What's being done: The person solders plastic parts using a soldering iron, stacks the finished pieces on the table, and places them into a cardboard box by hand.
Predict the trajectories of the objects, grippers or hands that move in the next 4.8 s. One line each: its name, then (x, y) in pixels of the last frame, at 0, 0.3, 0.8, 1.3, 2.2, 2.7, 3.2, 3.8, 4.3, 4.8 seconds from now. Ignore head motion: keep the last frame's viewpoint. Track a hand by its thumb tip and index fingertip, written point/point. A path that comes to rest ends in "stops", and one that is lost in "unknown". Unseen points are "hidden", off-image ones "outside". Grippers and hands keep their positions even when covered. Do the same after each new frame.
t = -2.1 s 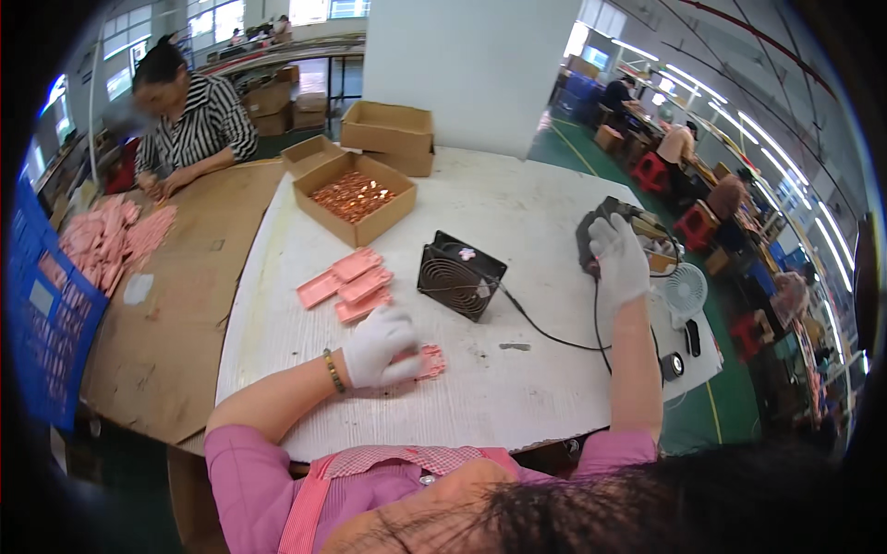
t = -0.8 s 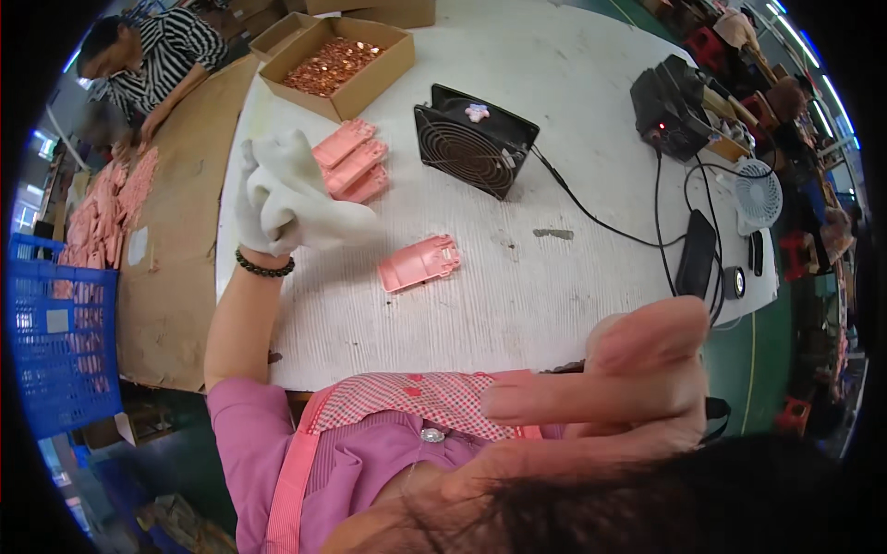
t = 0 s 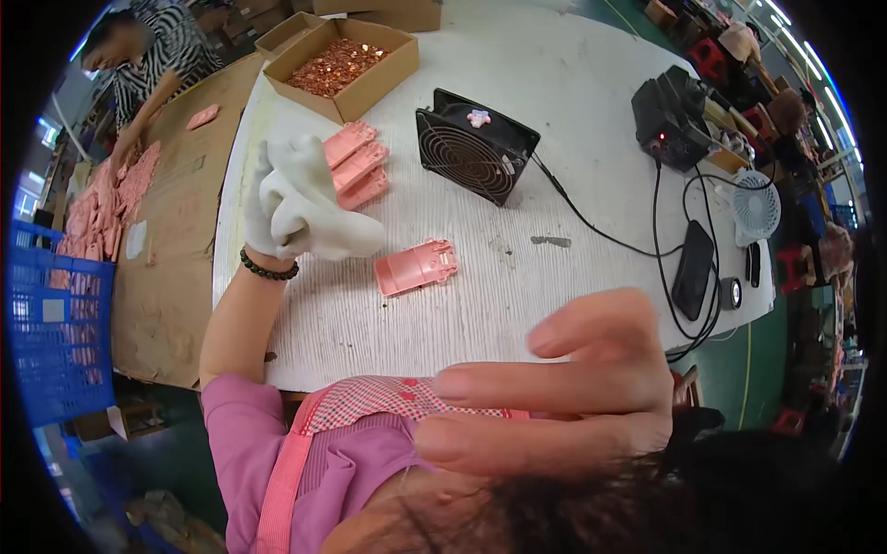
white work glove: (313, 202) (324, 203) (316, 209) (325, 202) (326, 208) (333, 204) (329, 210) stops
left hand: (260, 148)/(304, 149) (267, 150)/(309, 147) (260, 159)/(304, 157) (267, 148)/(305, 150) (277, 150)/(314, 156) (280, 146)/(326, 147) (281, 154)/(316, 157) stops
right hand: (436, 478)/(450, 434) (521, 482)/(547, 482) (503, 486)/(492, 445) (479, 465)/(492, 437) (450, 484)/(468, 444) (483, 480)/(498, 450) (597, 473)/(564, 468) (612, 485)/(551, 465) (484, 444)/(485, 428) (516, 485)/(488, 430)

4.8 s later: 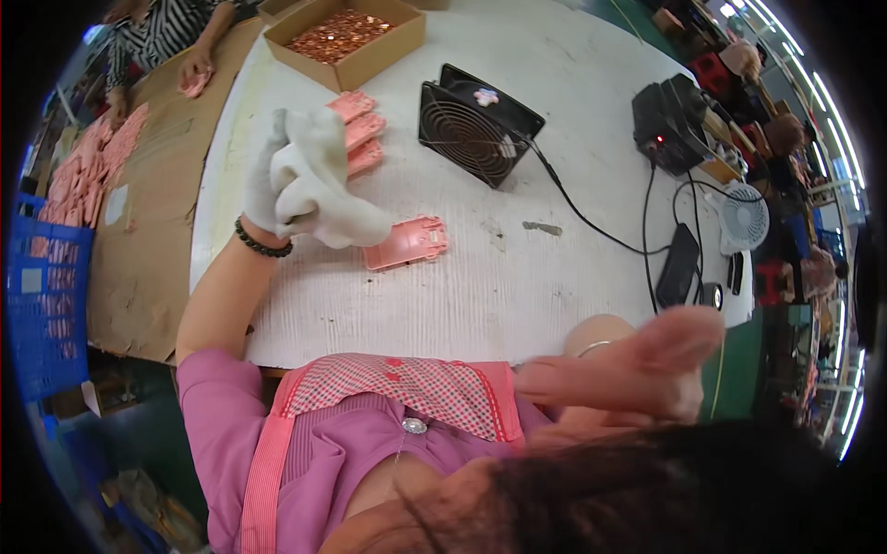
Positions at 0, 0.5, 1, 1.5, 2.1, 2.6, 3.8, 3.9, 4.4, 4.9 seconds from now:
white work glove: (322, 184) (326, 188) (326, 183) (323, 186) (329, 188) (310, 205) (406, 163) (406, 164) (414, 193) (340, 179)
left hand: (277, 117)/(316, 127) (280, 121)/(316, 134) (285, 117)/(323, 125) (281, 121)/(320, 127) (282, 122)/(324, 131) (252, 134)/(299, 143) (298, 170)/(335, 179) (312, 180)/(345, 187) (342, 210)/(346, 199) (362, 238)/(363, 233)
right hand: (526, 466)/(499, 407) (563, 464)/(542, 467) (489, 421)/(461, 442) (492, 465)/(488, 416) (589, 393)/(586, 398) (489, 441)/(452, 454) (429, 156)/(417, 166) (426, 157)/(415, 165) (359, 259)/(359, 241) (357, 193)/(353, 186)

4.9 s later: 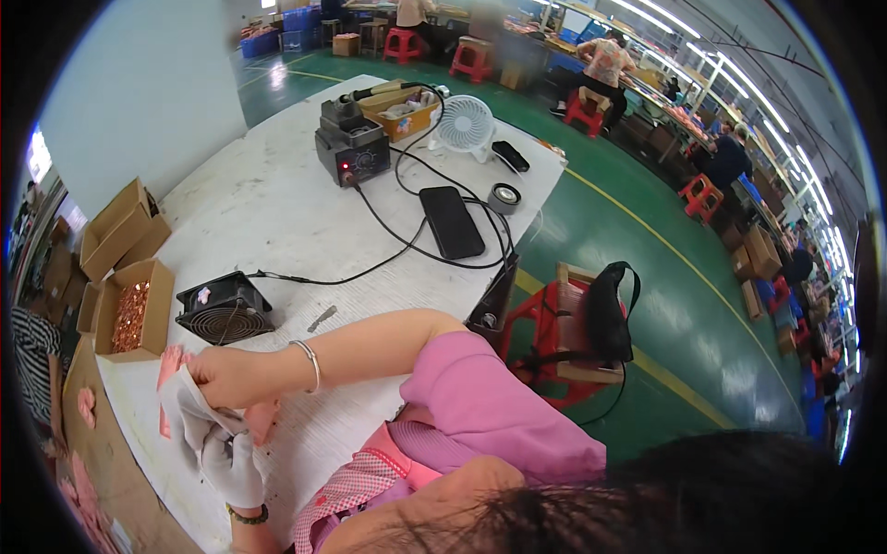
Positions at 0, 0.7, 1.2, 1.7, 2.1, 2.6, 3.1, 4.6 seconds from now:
soldering iron: (377, 90) (377, 90) (377, 90) (380, 101) (389, 90) (378, 205) (279, 319) (285, 326)
pink plastic shell: (188, 374) (188, 374) (188, 374) (188, 374) (188, 374) (188, 376) (241, 386) (240, 389)
white work glove: (191, 414) (220, 410) (282, 185) (399, 106) (417, 84) (424, 224) (314, 319) (320, 321)
left hand: (240, 435)/(239, 431) (323, 453)/(316, 450) (327, 442)/(326, 430) (335, 437)/(335, 420) (344, 443)/(343, 425) (213, 412)/(202, 411) (251, 410)/(239, 406) (252, 411)/(241, 407)
right hand: (199, 416)/(196, 413) (199, 440)/(182, 431) (239, 178)/(230, 153) (377, 89)/(378, 93) (397, 63)/(394, 69) (411, 174)/(374, 193) (280, 309)/(275, 316) (285, 321)/(284, 323)

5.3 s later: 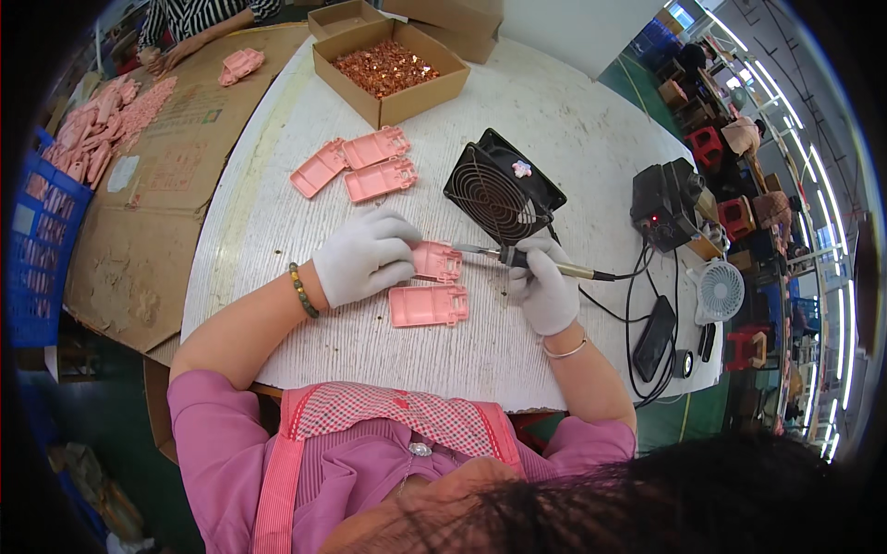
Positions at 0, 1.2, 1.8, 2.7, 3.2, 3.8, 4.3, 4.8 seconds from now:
pink plastic shell: (431, 260) (443, 288) stops
pink plastic shell: (380, 180) (430, 246) (430, 247) (445, 305) stops
pink plastic shell: (376, 147) (376, 147) (376, 147) (376, 147) (396, 204) (425, 260) (427, 256) (430, 255)
left hand: (402, 269)/(404, 257) (401, 267)/(407, 259) (401, 266)/(407, 259) (366, 213)/(366, 178) (370, 227)/(376, 214) (395, 278)/(401, 269) (405, 274)/(401, 266) (405, 273)/(402, 266)

